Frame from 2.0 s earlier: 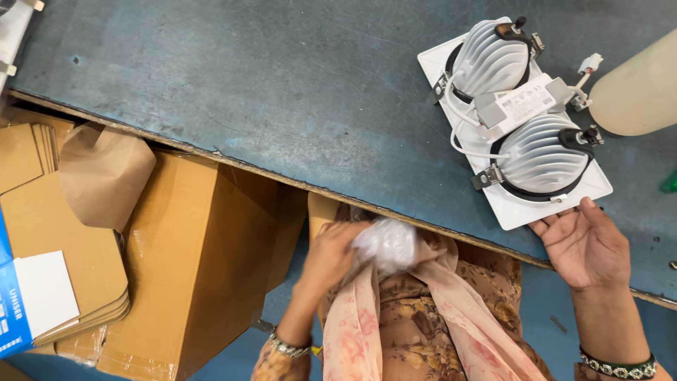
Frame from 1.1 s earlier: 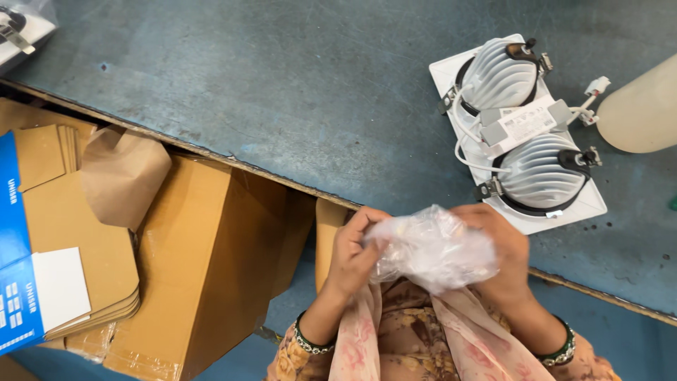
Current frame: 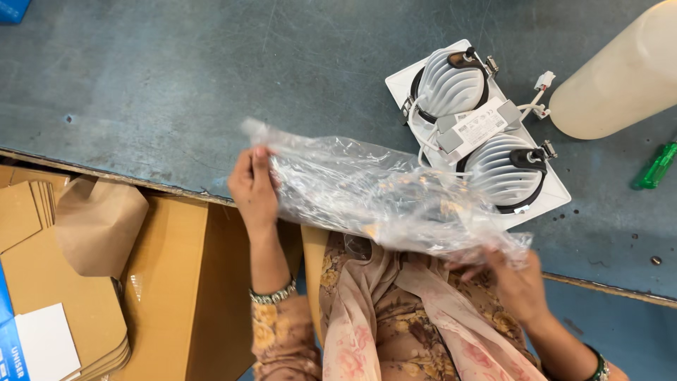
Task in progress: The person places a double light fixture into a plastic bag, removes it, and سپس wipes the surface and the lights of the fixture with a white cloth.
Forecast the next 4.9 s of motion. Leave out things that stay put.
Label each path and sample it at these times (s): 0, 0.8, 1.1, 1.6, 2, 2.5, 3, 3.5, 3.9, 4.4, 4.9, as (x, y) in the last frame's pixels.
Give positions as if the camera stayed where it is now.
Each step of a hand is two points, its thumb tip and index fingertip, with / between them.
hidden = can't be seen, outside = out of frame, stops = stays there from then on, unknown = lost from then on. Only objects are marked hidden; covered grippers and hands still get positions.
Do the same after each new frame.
white double light fixture: (478, 133) (478, 133) (478, 133) (478, 133) (499, 141) (510, 149) (513, 172) (590, 201) (536, 196) (470, 218) (468, 199)
clear plastic bag: (386, 197) (346, 158) (337, 144) (391, 9) (390, 11) (380, 24) (348, 27) (380, 71) (349, 79) (322, 75) (326, 72)
left hand: (261, 149)/(274, 157) (417, 213)/(391, 175) (383, 185)/(375, 169) (400, 58)/(408, 47) (406, 67)/(408, 62) (407, 88)/(405, 83) (362, 79)/(367, 66) (428, 122)/(421, 110) (407, 112)/(402, 115) (394, 108)/(390, 104) (369, 138)/(377, 138)
right hand: (489, 247)/(466, 260) (394, 278)/(389, 275) (486, 279)/(471, 268) (599, 245)/(563, 223) (585, 214)/(567, 213) (603, 195)/(564, 170) (625, 212)/(586, 188) outside (651, 245)/(618, 211) (576, 244)/(543, 228) (562, 230)/(528, 210)

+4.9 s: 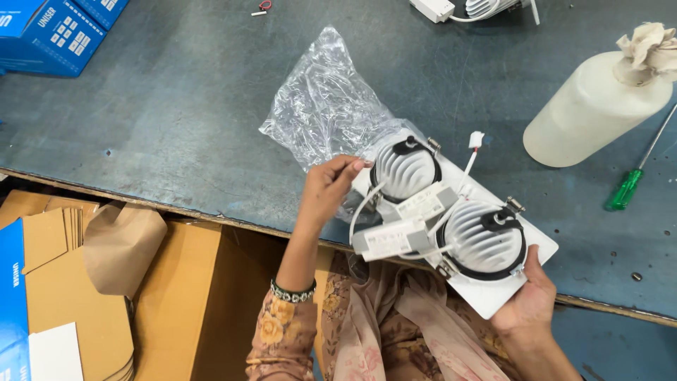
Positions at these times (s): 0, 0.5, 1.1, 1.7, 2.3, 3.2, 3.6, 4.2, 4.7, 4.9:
white double light fixture: (449, 217) (421, 223) (414, 213) (418, 208) (423, 213) (417, 214) (424, 201) (434, 196) (422, 186) (423, 185)
clear plastic bag: (328, 111) (313, 100) (298, 115) (298, 115) (311, 121) (311, 109) (354, 84) (379, 76) (345, 82) (338, 91)
left hand: (362, 162)/(369, 164) (411, 197)/(413, 193) (355, 256)/(351, 224) (395, 227)/(390, 189) (399, 170)/(398, 142) (422, 122)/(421, 116) (409, 130)/(412, 107) (411, 176)/(424, 170) (337, 193)/(338, 192) (345, 212)/(341, 195)
right hand: (534, 246)/(504, 230) (499, 248)/(474, 235) (494, 232)/(469, 223) (498, 233)/(472, 223) (500, 239)/(467, 226) (492, 235)/(464, 224) (495, 227)/(470, 212) (498, 229)/(471, 212) (494, 218)/(467, 204) (498, 216)/(468, 202)

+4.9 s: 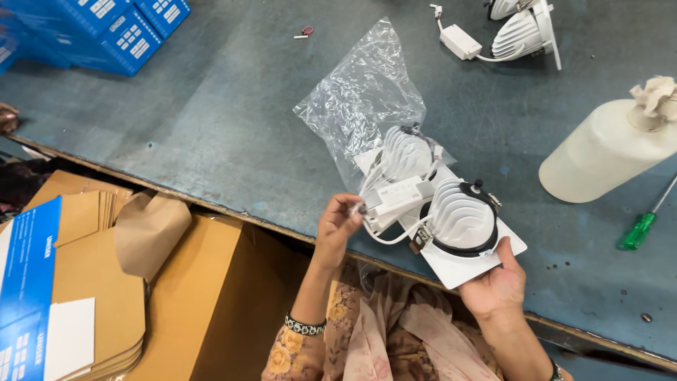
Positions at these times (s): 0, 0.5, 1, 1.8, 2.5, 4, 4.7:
white double light fixture: (436, 201) (436, 207) (433, 204) (429, 209) (423, 210) (415, 206) (451, 193)
clear plastic bag: (365, 108) (371, 112) (367, 117) (367, 114) (360, 112) (386, 114) (463, 138)
left hand: (360, 215)/(359, 201) (363, 210)/(366, 197) (380, 218)/(376, 201) (395, 167)/(402, 153) (434, 176)/(446, 148) (503, 189)/(497, 180) (416, 226)/(406, 193)
right hand: (507, 238)/(479, 222) (504, 245)/(479, 225) (497, 242)/(473, 223) (469, 246)/(458, 236) (441, 267)/(441, 241) (427, 271)/(421, 258) (445, 263)/(446, 245)

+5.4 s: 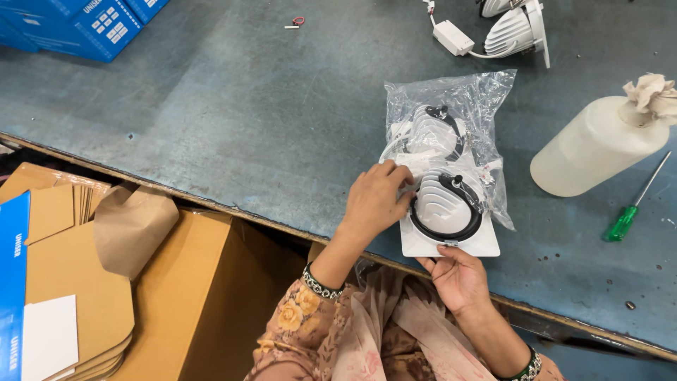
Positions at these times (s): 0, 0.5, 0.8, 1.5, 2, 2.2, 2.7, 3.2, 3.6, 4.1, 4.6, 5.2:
white double light fixture: (441, 178) (443, 177) (443, 178) (441, 179) (439, 175) (438, 163) (435, 161) (419, 153) (403, 165) (385, 140) (385, 140) (373, 141)
clear plastic bag: (446, 132) (452, 128) (453, 131) (447, 140) (440, 146) (438, 141) (435, 154) (421, 139) (403, 153) (389, 138) (389, 133) (378, 136)
left hand: (409, 190)/(406, 179) (420, 167)/(416, 159) (435, 167)/(429, 153) (437, 227)/(430, 219) (391, 203)/(373, 191) (386, 192)/(380, 193) (404, 246)/(404, 248) (465, 212)/(482, 175) (484, 226)/(482, 223) (422, 200)/(424, 197) (382, 171)/(353, 116) (382, 150)/(377, 140)
right hand: (443, 248)/(439, 231) (443, 247)/(439, 232) (441, 249)/(435, 234) (446, 250)/(440, 237) (451, 246)/(453, 238) (454, 240)/(451, 227) (442, 224)/(440, 216) (428, 228)/(425, 214) (426, 233)/(416, 227) (413, 253)/(397, 234) (458, 236)/(443, 229) (445, 247)/(433, 241)

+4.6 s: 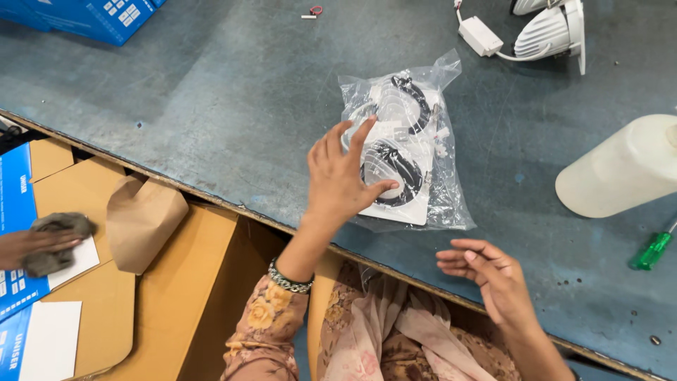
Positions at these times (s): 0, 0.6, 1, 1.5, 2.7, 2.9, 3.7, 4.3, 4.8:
white double light fixture: (400, 146) (386, 148) (316, 140) (186, 109) (150, 107) stops
clear plastic bag: (405, 143) (391, 142) (318, 134) (181, 102) (147, 96) stops
white double light fixture: (552, 24) (552, 24) (552, 24) (552, 24) (552, 24) (536, 3) (448, 145) (440, 145) (440, 145)
translucent white plastic bottle: (622, 166) (622, 166) (622, 166) (622, 166) (622, 166) (622, 166) (622, 166) (622, 161) (652, 160)
left hand: (395, 183)/(367, 123) (395, 158)/(390, 147) (326, 144)/(321, 137) (169, 98)/(154, 92) (508, 88)/(502, 59) (503, 77)/(498, 69) (370, 182)/(365, 170) (347, 176)/(350, 164) (355, 181)/(354, 170)
right hand: (471, 254)/(454, 245) (455, 264)/(443, 257) (449, 269)/(438, 260) (447, 274)/(438, 264) (490, 293)/(486, 281) (497, 287)/(494, 277) (540, 268)/(531, 260) (638, 134)/outside (656, 150)/outside

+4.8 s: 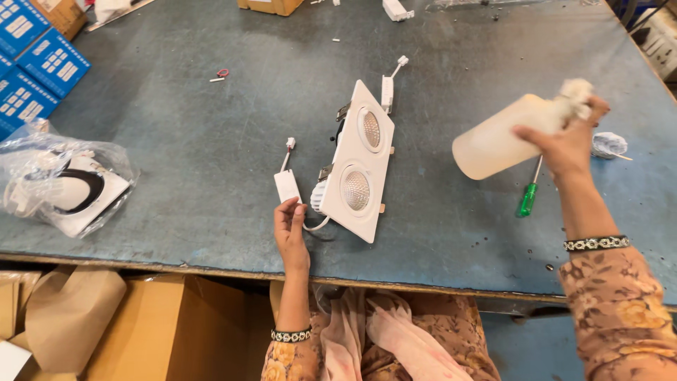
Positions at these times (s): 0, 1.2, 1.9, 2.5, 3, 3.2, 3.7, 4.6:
translucent white plastic bottle: (510, 137) (480, 141) stops
white cloth rag: (574, 99) (509, 90) (422, 114) (401, 191) (415, 185) (427, 153) (346, 186) (337, 198)
left hand: (299, 209)/(297, 200) (371, 219)/(326, 183) (392, 204)/(357, 157) (389, 201)/(376, 168) (371, 196)/(358, 171) (351, 206)/(308, 171) (359, 228)/(328, 181) (357, 248)/(323, 179)
right hand: (513, 129)/(576, 96) (544, 59)/(536, 63) (465, 51)/(459, 68) (431, 178)/(410, 158) (439, 187)/(423, 169) (438, 158)/(438, 149) (361, 206)/(343, 205) (350, 210)/(331, 206)

